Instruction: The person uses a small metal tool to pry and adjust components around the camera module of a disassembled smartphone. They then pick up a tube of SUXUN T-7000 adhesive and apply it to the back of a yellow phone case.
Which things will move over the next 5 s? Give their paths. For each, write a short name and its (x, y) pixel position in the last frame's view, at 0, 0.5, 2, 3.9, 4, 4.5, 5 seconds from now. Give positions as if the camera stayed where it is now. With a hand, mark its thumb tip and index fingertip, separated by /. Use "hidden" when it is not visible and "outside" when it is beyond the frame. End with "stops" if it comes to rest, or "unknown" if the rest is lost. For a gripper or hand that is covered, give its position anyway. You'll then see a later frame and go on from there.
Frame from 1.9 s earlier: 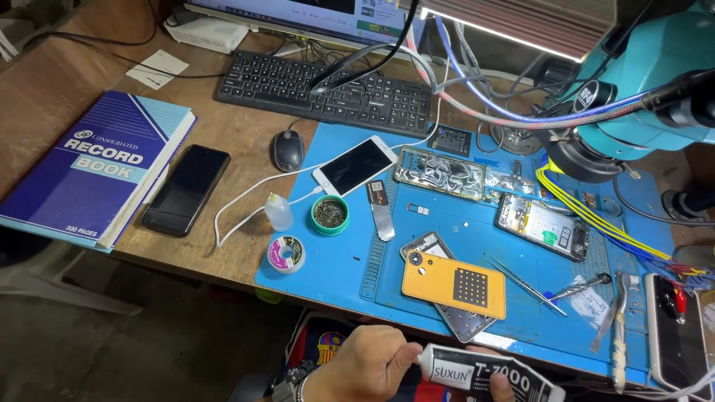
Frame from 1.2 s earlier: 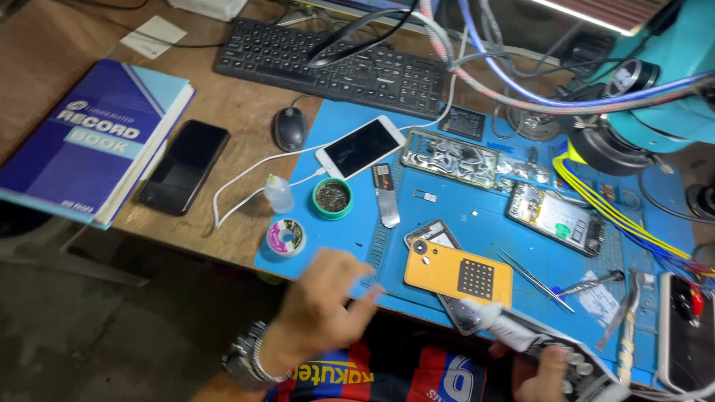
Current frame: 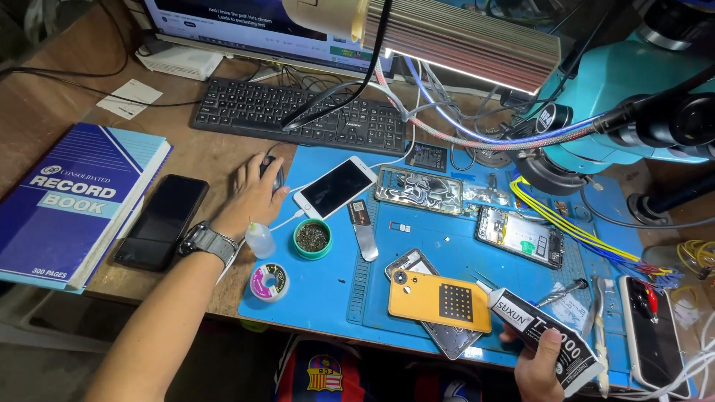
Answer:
black and white SUXUN T-7000 adhesive tube: (543, 337) (537, 335) (532, 332) (549, 339) (548, 338) (498, 365) (517, 342)
left hand: (286, 189)/(281, 160) (263, 185)/(267, 157) (266, 184)/(271, 158) unknown
right hand: (548, 329)/(530, 319) (546, 328)/(530, 312) (543, 327)/(517, 311) (562, 335)/(555, 317) (555, 332)/(552, 316) (503, 362)/(499, 347) (500, 344)/(483, 348)

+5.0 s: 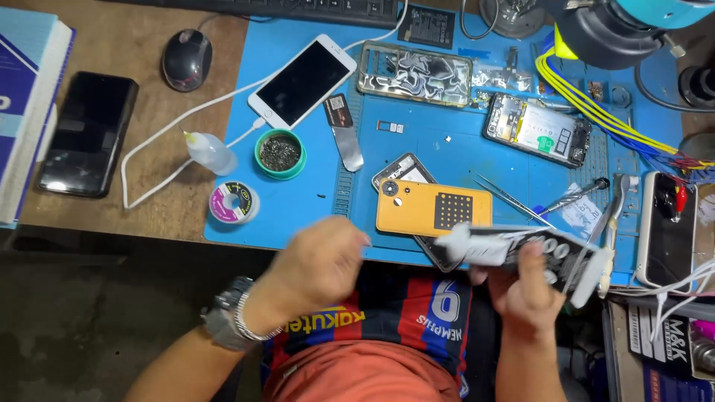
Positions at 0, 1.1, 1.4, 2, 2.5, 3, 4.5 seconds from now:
black and white SUXUN T-7000 adhesive tube: (523, 255) (453, 196) (446, 195) (448, 197) (447, 202) (443, 205) (436, 224)
left hand: (366, 245)/(355, 259) (387, 237)/(383, 174) (386, 237)/(383, 174) (386, 237)/(390, 172) stops
right hand: (503, 256)/(484, 262) (468, 182)/(449, 203) (457, 177)/(438, 198) (454, 183)/(437, 199) (456, 189)/(442, 206) (445, 189)/(434, 207) (443, 208)/(451, 248)

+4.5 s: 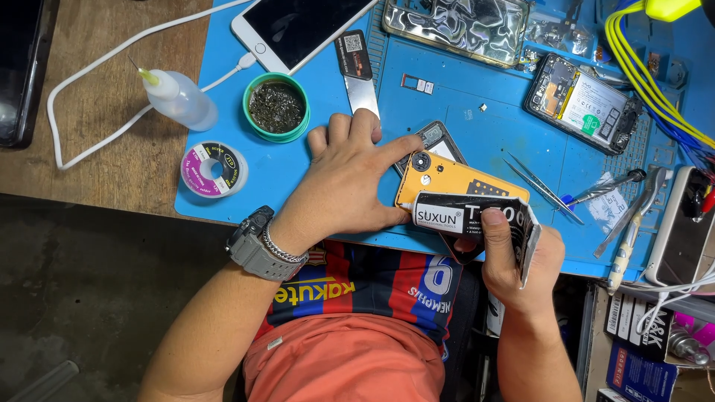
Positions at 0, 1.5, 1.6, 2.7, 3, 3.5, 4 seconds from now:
black and white SUXUN T-7000 adhesive tube: (474, 219) (502, 237) (504, 238) (533, 251) (541, 256) (554, 264) (563, 270)
right hand: (487, 201)/(487, 248) (520, 227)/(492, 252) (524, 229)/(495, 252) (559, 243)/(519, 268) (565, 249)/(531, 267) (566, 259)/(548, 278) (569, 263)/(559, 283)

